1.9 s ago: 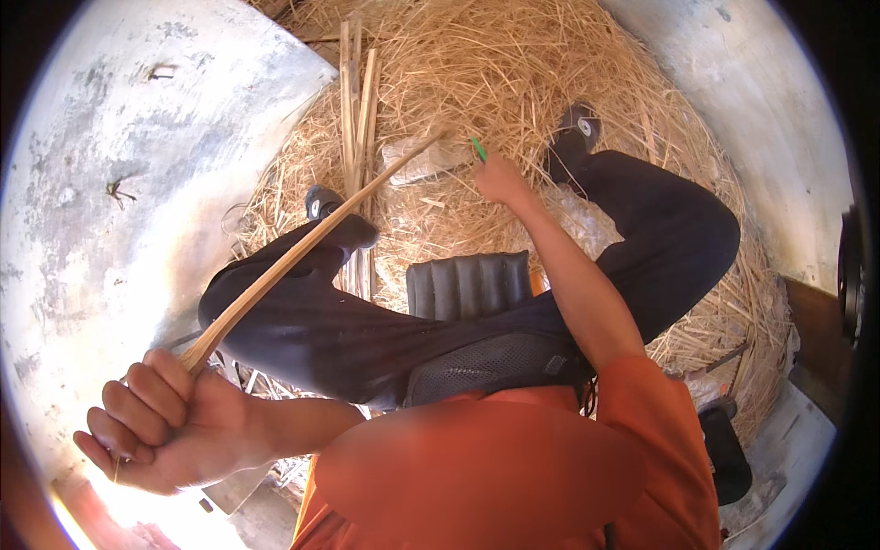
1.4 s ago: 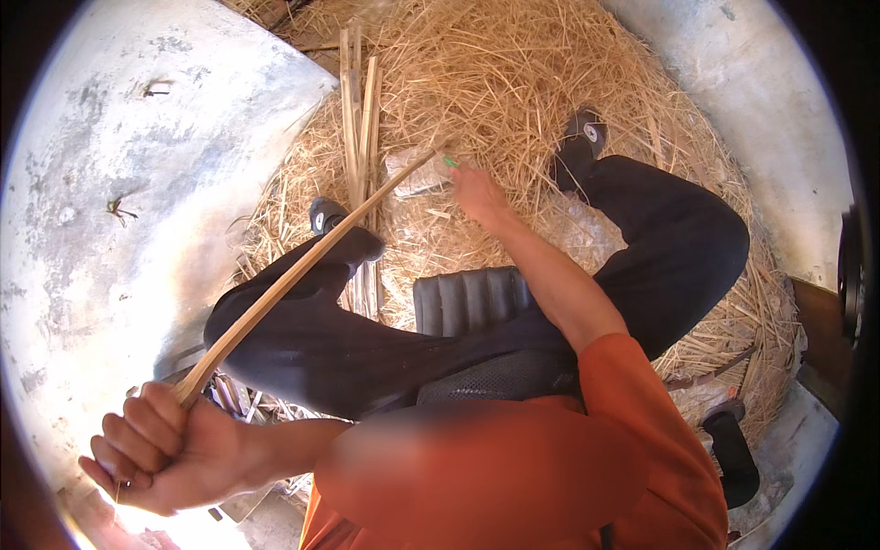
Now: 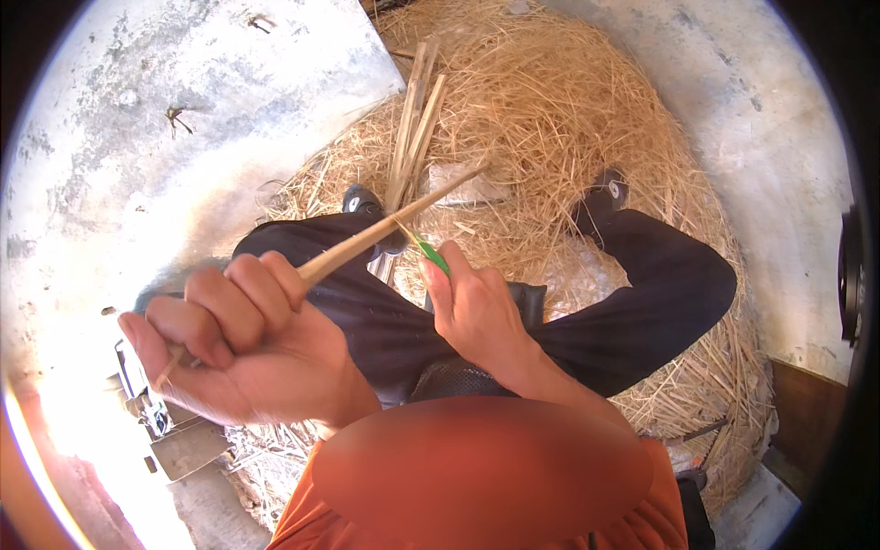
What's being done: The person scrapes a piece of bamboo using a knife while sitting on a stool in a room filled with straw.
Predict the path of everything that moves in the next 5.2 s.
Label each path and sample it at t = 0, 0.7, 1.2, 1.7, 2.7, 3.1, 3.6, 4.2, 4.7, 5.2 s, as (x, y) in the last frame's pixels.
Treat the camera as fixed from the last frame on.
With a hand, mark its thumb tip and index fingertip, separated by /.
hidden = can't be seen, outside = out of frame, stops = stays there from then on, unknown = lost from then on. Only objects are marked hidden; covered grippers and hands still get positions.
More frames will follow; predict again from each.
long bamboo strip: (388, 225) (432, 227) (430, 224) (436, 215) (400, 200) (407, 216) (418, 215) (418, 211) (428, 216) (416, 211)
green-handled knife: (425, 247) (443, 233) (468, 202) (475, 195) (413, 248) (452, 224) (448, 224) (460, 203) (517, 217) (414, 264)
left hand: (124, 332)/(218, 362) (139, 352)/(246, 388) (121, 332)/(233, 377) (122, 319)/(223, 370) (104, 310)/(200, 347) (130, 345)/(230, 373) (123, 351)/(229, 376) (124, 352)/(222, 377) (117, 351)/(215, 379) (145, 340)/(235, 371)
right hand: (425, 270)/(442, 270) (454, 249)/(469, 254) (472, 224)/(485, 234) (479, 211)/(491, 221) (436, 263)/(446, 262) (448, 259)/(462, 263) (455, 243)/(470, 250) (473, 221)/(481, 229) (507, 220)/(515, 226) (427, 301)/(443, 299)

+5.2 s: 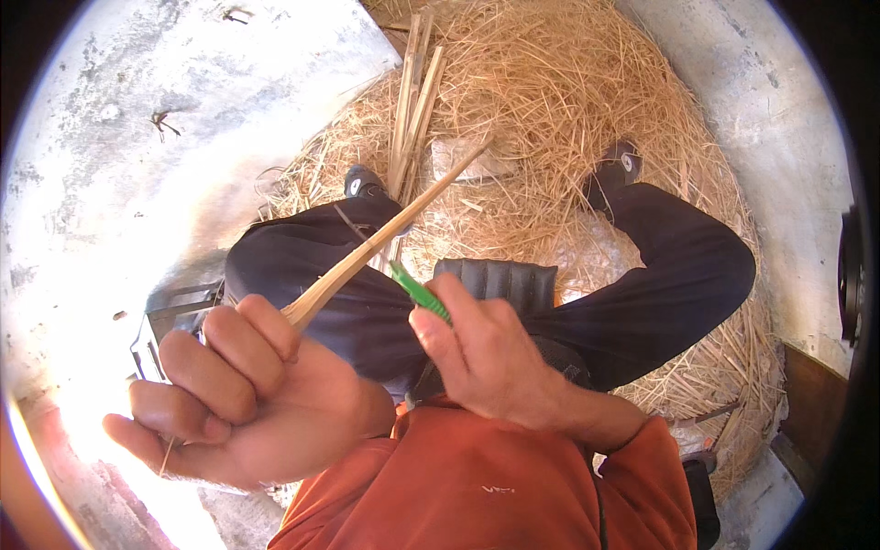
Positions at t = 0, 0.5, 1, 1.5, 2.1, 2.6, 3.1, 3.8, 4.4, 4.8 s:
long bamboo strip: (385, 232) (413, 251) (410, 248) (422, 238) (412, 232) (409, 231) (377, 244) (404, 277) (427, 245) (430, 222)
green-handled knife: (400, 274) (435, 262) (417, 245) (489, 188) (493, 180) (488, 171) (470, 152) (463, 232) (437, 231) (465, 208)
left hand: (130, 415)/(214, 431) (137, 446)/(247, 449) (131, 453)/(234, 452) (129, 448)/(233, 447) (115, 415)/(208, 425) (110, 406)/(199, 411) (112, 413)/(206, 423) (127, 445)/(233, 443) (122, 451)/(238, 445) (106, 439)/(218, 436)
right hand: (416, 316)/(435, 308) (440, 300)/(456, 294) (444, 268)/(459, 266) (484, 211)/(496, 218) (485, 194)/(493, 207) (491, 182)/(498, 189) (480, 185)/(477, 193) (455, 274)/(471, 272) (450, 260)/(466, 261) (476, 228)/(489, 233)

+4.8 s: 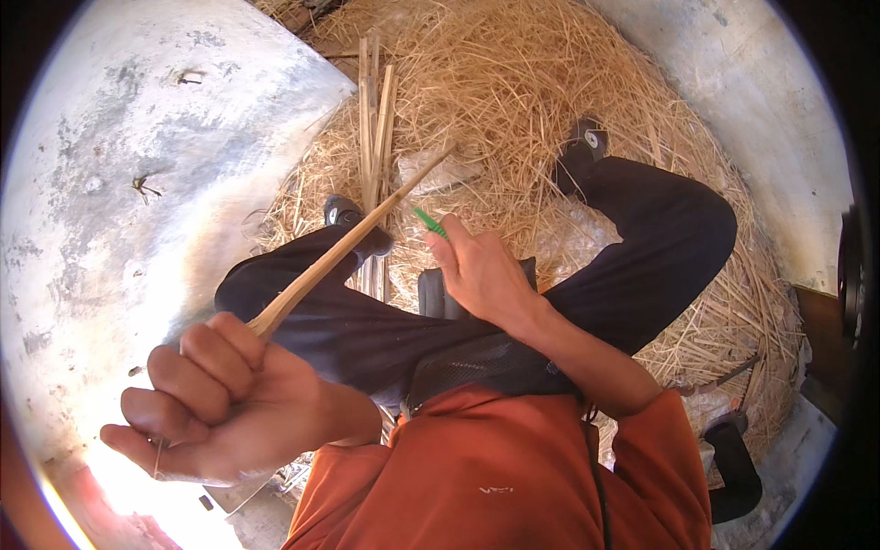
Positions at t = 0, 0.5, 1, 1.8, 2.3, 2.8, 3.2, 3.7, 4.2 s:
long bamboo strip: (352, 238) (338, 232) (361, 233) (273, 272) (289, 264) (266, 308) (283, 305) (322, 277) (324, 259)
green-handled knife: (424, 217) (417, 196) (471, 164) (348, 282) (338, 302) (409, 240) (349, 315) (421, 231) (425, 197)
left hand: (113, 433)/(197, 430) (105, 395)/(172, 409) (112, 423)/(194, 431) (123, 423)/(196, 433) (130, 428)/(202, 427) (153, 451)/(194, 423) (154, 463)/(210, 435) (153, 439)/(225, 434) (129, 423)/(205, 409)
right hand: (436, 234)/(452, 236) (431, 210)/(447, 219) (471, 183)/(474, 181) (361, 317)/(384, 303) (352, 339)/(381, 326) (404, 283)/(431, 279) (378, 345)/(404, 332) (412, 272)/(435, 270) (430, 227)/(447, 230)

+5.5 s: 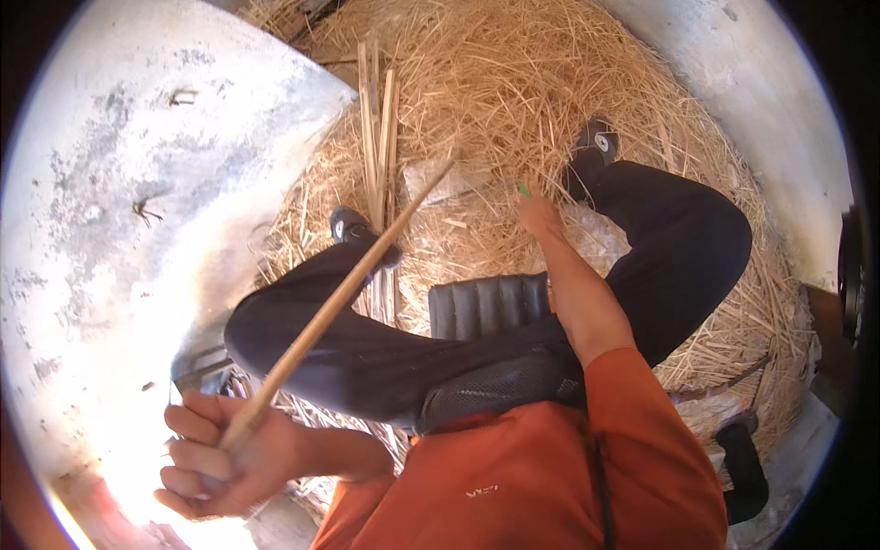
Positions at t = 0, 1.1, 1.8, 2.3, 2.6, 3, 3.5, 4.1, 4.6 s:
long bamboo strip: (341, 293) (326, 276) (278, 301) (276, 323) (293, 317) (298, 317) (316, 304) (290, 300) (306, 309)
green-handled knife: (524, 191) (456, 169) (508, 173) (403, 241) (351, 320) (359, 304) (416, 217) (367, 250) (419, 215)
left hand: (154, 482)/(212, 472) (125, 442)/(158, 450) (80, 466)/(110, 485) (105, 434)/(157, 452) (143, 462)/(207, 475) (151, 467)/(214, 474) (151, 478)/(208, 471) (137, 448)/(195, 457) (142, 456)/(201, 462)
right hand: (511, 195)/(519, 199) (462, 177)/(472, 185) (514, 170)/(539, 179) (423, 263)/(437, 271) (371, 335)/(385, 329) (376, 323)/(394, 310) (427, 237)/(446, 237) (386, 270)/(407, 265) (404, 242)/(423, 244)

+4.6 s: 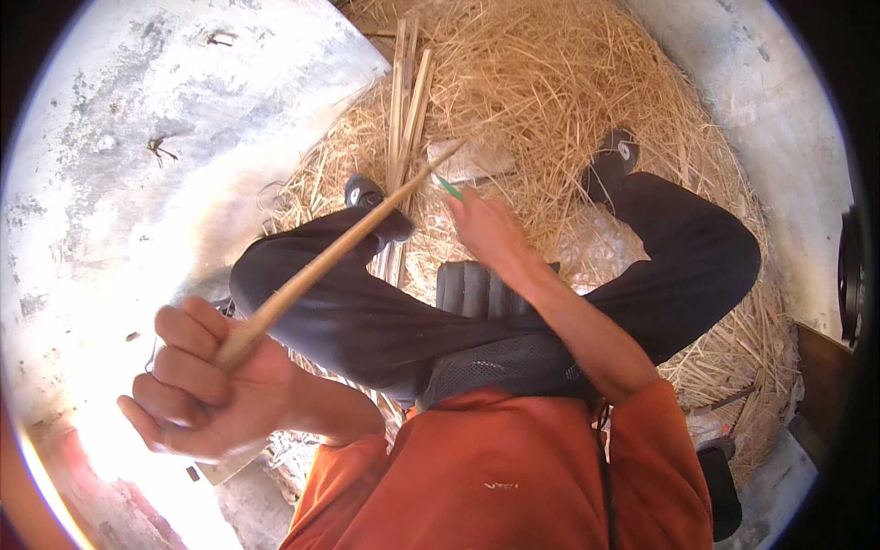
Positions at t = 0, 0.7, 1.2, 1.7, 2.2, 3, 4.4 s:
green-handled knife: (447, 186) (464, 167) (401, 243) (398, 231) (426, 218) (434, 189) (461, 159)
left hand: (121, 399)/(191, 412) (122, 419)/(188, 420) (137, 431)/(205, 424) (138, 434)/(207, 425) (142, 433)/(218, 421) (134, 432)/(208, 421) (117, 397)/(187, 409)
right hand: (430, 209)/(445, 215) (463, 177)/(475, 189) (415, 262)/(433, 266) (414, 261)/(436, 263) (436, 241)/(455, 244) (441, 212)/(456, 216) (470, 171)/(482, 187)

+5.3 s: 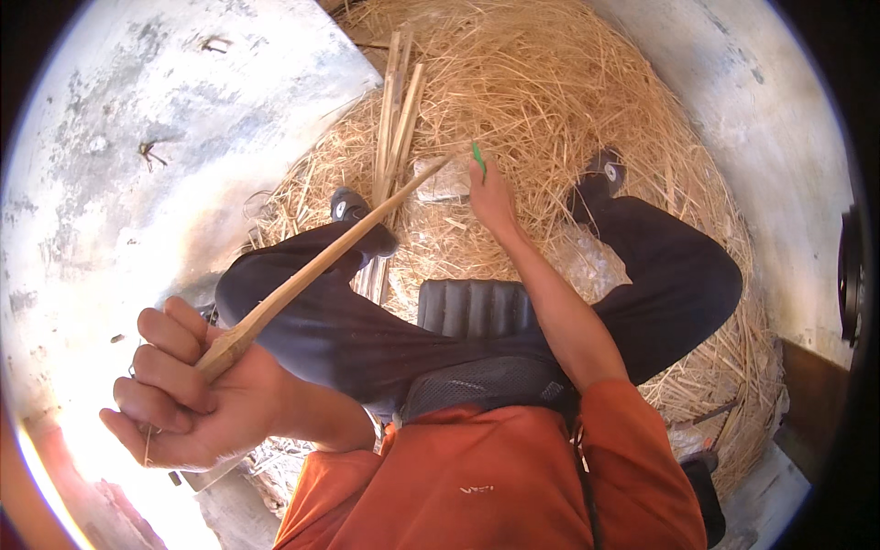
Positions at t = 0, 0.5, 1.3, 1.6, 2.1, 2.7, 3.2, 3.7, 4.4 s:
long bamboo strip: (322, 261) (312, 292) (344, 285) (331, 293) (310, 303) (355, 284) (320, 283) (321, 268) (298, 283)
green-handled knife: (477, 153) (350, 300) (419, 245) (418, 242) (443, 208) (473, 193) (486, 190) (503, 195) (359, 290)
left hand: (108, 394)/(180, 405) (147, 434)/(219, 427) (152, 446)/(236, 441) (151, 450)/(231, 446) (171, 425)/(231, 429) (178, 458)/(246, 442) (147, 434)/(214, 431) (133, 412)/(192, 407) (129, 430)/(193, 432)
right hand: (476, 164)/(482, 167) (359, 335)/(384, 322) (417, 268)/(436, 265) (417, 262)/(432, 261) (443, 226)/(455, 227) (474, 204)/(486, 210) (488, 196)/(498, 202) (497, 201)/(504, 197) (368, 308)/(384, 302)

